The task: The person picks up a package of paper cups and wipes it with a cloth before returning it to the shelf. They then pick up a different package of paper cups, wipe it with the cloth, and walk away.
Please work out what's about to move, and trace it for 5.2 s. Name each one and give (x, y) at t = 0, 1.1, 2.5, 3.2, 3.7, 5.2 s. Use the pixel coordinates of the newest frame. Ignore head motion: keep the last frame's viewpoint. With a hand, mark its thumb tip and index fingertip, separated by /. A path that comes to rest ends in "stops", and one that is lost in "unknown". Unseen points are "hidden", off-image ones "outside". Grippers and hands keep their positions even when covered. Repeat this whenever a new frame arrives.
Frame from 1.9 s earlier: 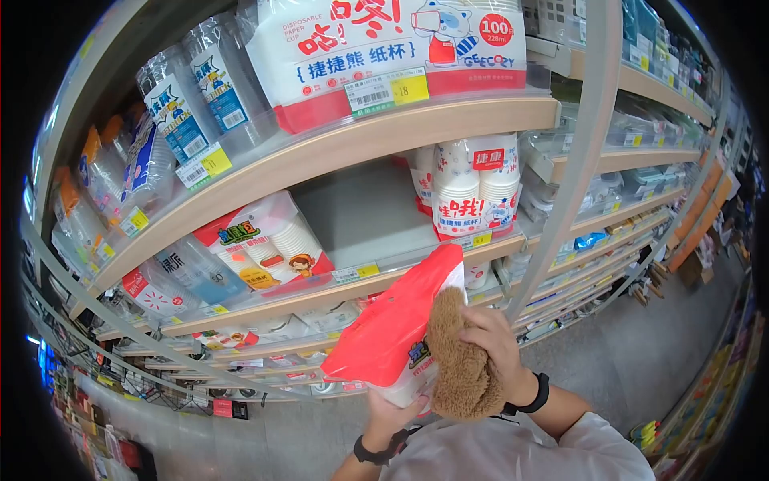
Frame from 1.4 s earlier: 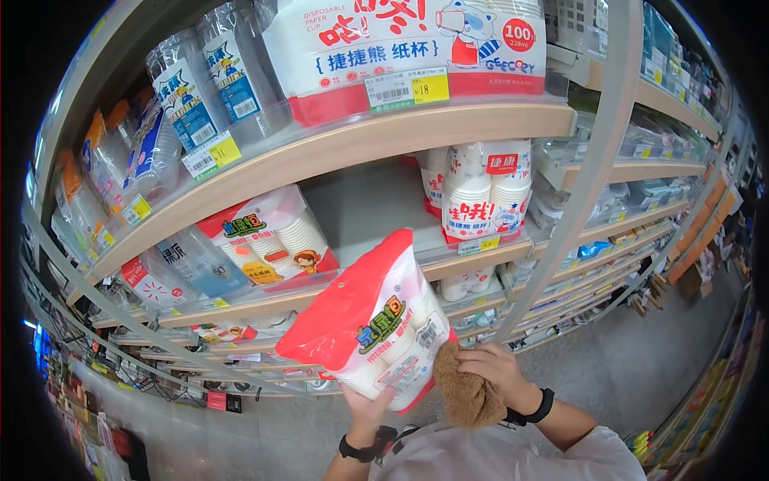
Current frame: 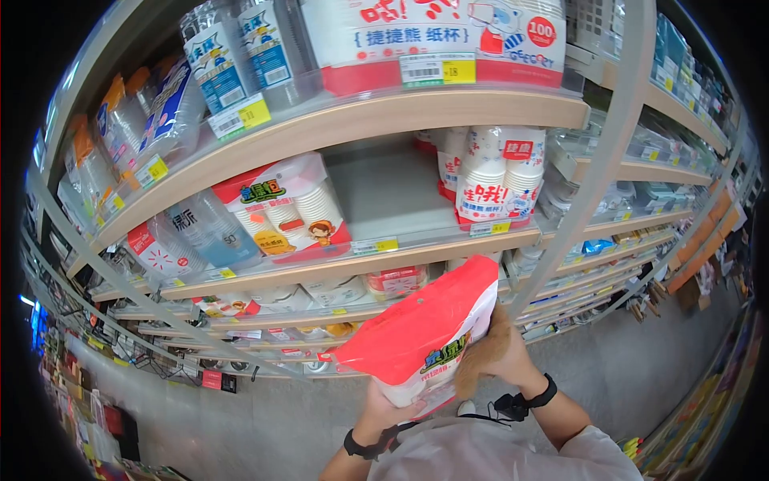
red and white package of paper cups: (433, 339) (354, 338) (429, 346) (437, 339) (449, 329) (403, 334)
brown cloth: (483, 351) (419, 354) (529, 348) (509, 347) (513, 340) (507, 331)
left hand: (424, 403)/(405, 356) (349, 390)/(337, 355) (408, 403)/(396, 349) (417, 377)/(404, 338) (424, 365)/(392, 321) (379, 405)/(376, 363)
right hand: (463, 370)/(481, 299) (402, 368)/(423, 341) (500, 362)/(505, 316) (476, 379)/(490, 307) (488, 365)/(499, 312) (500, 362)/(499, 336)

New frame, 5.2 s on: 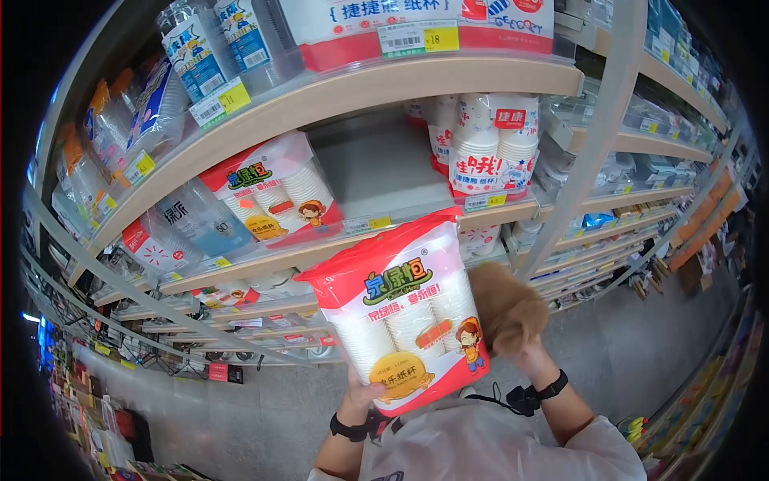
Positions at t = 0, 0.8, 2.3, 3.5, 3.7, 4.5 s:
red and white package of paper cups: (400, 313) (421, 331) (430, 343) (417, 347) (420, 350) (409, 345)
brown cloth: (507, 308) (493, 338) (474, 331) (490, 318) (510, 304) (435, 356)
left hand: (378, 388)/(374, 344) (407, 363)/(392, 323) (425, 359)/(418, 331) (372, 332)/(383, 336) (371, 327)/(383, 328) (406, 347)/(417, 345)
right hand: (501, 340)/(499, 313) (466, 367)/(472, 292) (475, 347)/(478, 316) (494, 326)/(503, 303) (495, 327)/(519, 293) (445, 365)/(438, 339)

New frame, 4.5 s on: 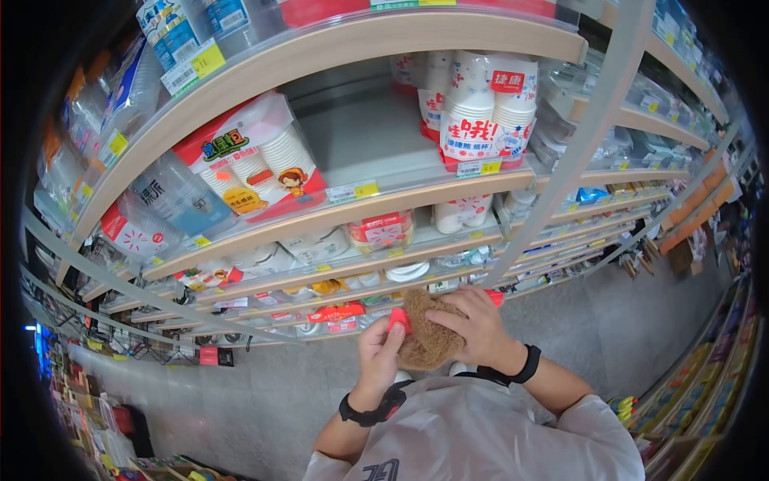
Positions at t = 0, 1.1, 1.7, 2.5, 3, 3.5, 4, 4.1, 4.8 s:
red and white package of paper cups: (400, 322) (417, 330) (426, 327) (402, 325) (412, 325) (411, 323) (414, 302) (421, 304) (444, 313)
brown cloth: (428, 333) (496, 328) (515, 299) (430, 333) (446, 332) (484, 313) (509, 293) (504, 297) (522, 289)
left hand: (397, 324)/(409, 322) (366, 313)/(378, 310) (382, 314)/(388, 313) (413, 325)/(409, 326) (410, 328)/(403, 325) (377, 315)/(376, 317) (341, 298)/(349, 297) (347, 299)/(353, 294) (396, 308)/(385, 286)
right hand: (439, 343)/(431, 315) (489, 338)/(496, 307) (500, 320)/(526, 279) (430, 343)/(431, 309) (452, 337)/(452, 311) (484, 317)/(493, 296) (526, 296)/(512, 278) (513, 300)/(498, 281) (505, 299)/(518, 269)

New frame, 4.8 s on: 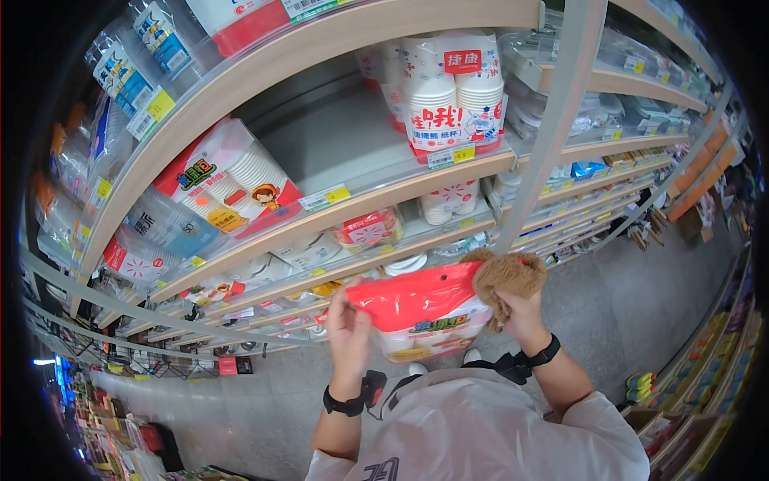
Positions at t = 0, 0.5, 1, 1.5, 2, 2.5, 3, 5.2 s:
red and white package of paper cups: (423, 313) (433, 291) (383, 281) (388, 305) (385, 316) (436, 376) (504, 377) hidden
brown cloth: (508, 280) (523, 250) (489, 306) (489, 331) (456, 356) (386, 353) (548, 393) hidden
left hand: (370, 312)/(360, 290) (408, 365)/(397, 310) (365, 363)/(362, 323) (357, 376)/(370, 342) (348, 371)/(333, 325) (394, 434)/(388, 365) (482, 452)/(487, 406) unknown
right hand: (490, 292)/(503, 259) (514, 247)/(515, 227) (469, 318)/(457, 283) (444, 325)/(433, 305) (422, 364)/(416, 335) (445, 375)/(435, 346) (536, 408)/(554, 364) unknown

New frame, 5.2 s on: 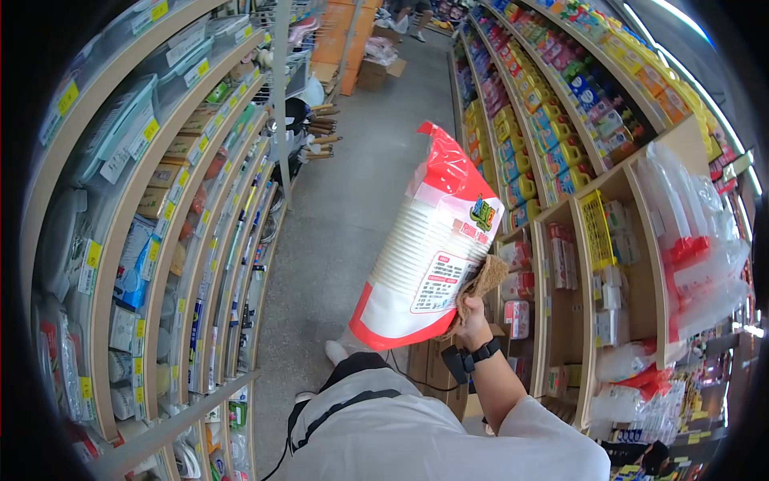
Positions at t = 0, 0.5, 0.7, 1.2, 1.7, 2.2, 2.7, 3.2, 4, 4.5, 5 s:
red and white package of paper cups: hidden hidden hidden (258, 308) (170, 420) (216, 427) (233, 469) outside outside outside hidden
brown cloth: hidden hidden hidden (332, 312) (211, 394) (221, 312) outside outside outside outside outside

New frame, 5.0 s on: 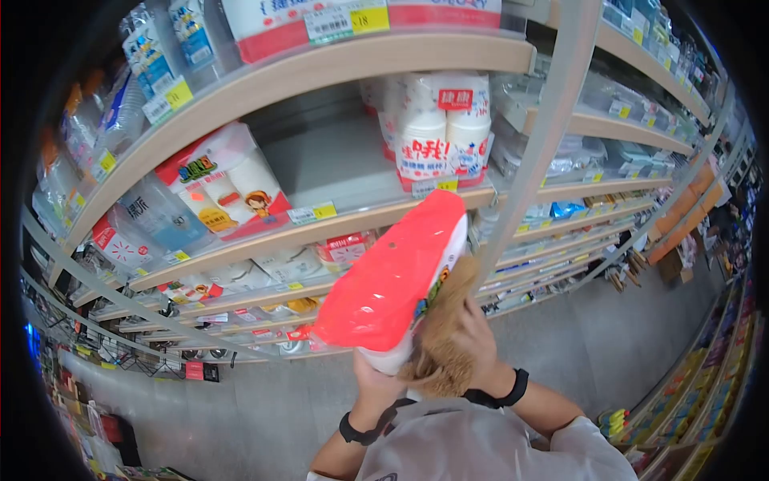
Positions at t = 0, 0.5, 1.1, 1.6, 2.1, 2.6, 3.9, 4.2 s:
red and white package of paper cups: (396, 289) (401, 290) (392, 289) (401, 286) (416, 297) (428, 300) (381, 291) (372, 294)
brown cloth: (445, 334) (467, 320) (459, 344) (501, 344) (531, 278) (495, 323) (436, 349) (445, 361)
left hand: (418, 356)/(383, 324) (410, 356)/(378, 320) (412, 359)/(380, 325) (411, 352)/(381, 319) (422, 366)/(394, 330) (433, 368)/(410, 326) (389, 357)/(365, 318) (380, 353)/(357, 321)
right hand: (436, 363)/(442, 331) (440, 359)/(445, 311) (450, 360)/(450, 322) (490, 357)/(489, 309) (521, 304)/(553, 262) (491, 333)/(505, 299) (448, 362)/(440, 323) (457, 371)/(444, 341)

